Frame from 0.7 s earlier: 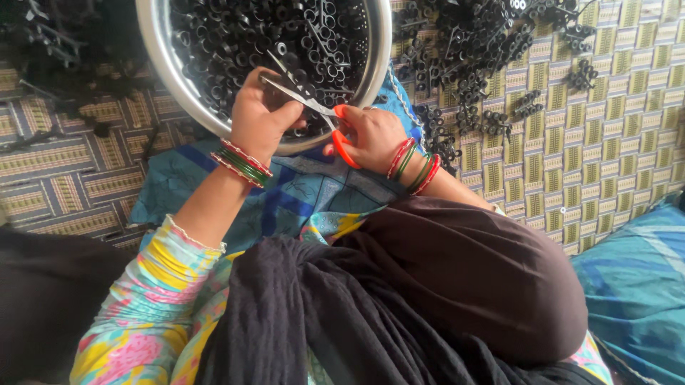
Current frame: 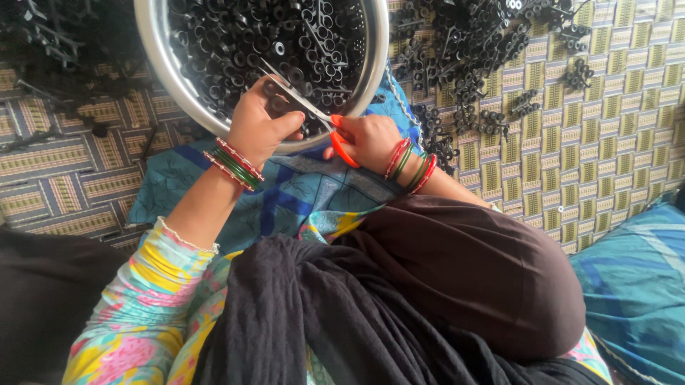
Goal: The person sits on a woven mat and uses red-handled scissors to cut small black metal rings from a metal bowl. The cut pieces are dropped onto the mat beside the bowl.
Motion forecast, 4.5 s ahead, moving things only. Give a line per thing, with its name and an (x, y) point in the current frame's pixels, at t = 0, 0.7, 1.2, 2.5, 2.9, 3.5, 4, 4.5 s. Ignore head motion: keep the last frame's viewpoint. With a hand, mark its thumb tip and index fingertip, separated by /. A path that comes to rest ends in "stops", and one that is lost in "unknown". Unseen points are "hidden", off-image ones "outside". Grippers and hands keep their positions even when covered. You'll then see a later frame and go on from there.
red-handled scissors: (321, 115) (325, 109) (317, 120) (317, 119) (332, 102) (334, 99) (320, 111) (318, 114)
black ring cluster on a stem: (279, 98) (279, 100) (279, 101) (282, 115) hidden hidden hidden hidden
black ring cluster on a stem: hidden hidden hidden hidden hidden hidden (266, 71) (272, 88)
left hand: (304, 112)/(300, 91) (282, 109)/(288, 88) (293, 97)/(283, 93) (293, 124)/(288, 111) (148, 49)/(169, 51) (250, 99)/(253, 97) (285, 86)/(276, 71) (299, 102)/(288, 86)
right hand: (327, 141)/(336, 128) (329, 140)/(342, 143) (326, 158)/(344, 142) (325, 152)/(339, 146) (331, 131)/(338, 146) (333, 129)/(339, 143) (323, 149)/(345, 129) (327, 147)/(343, 137)

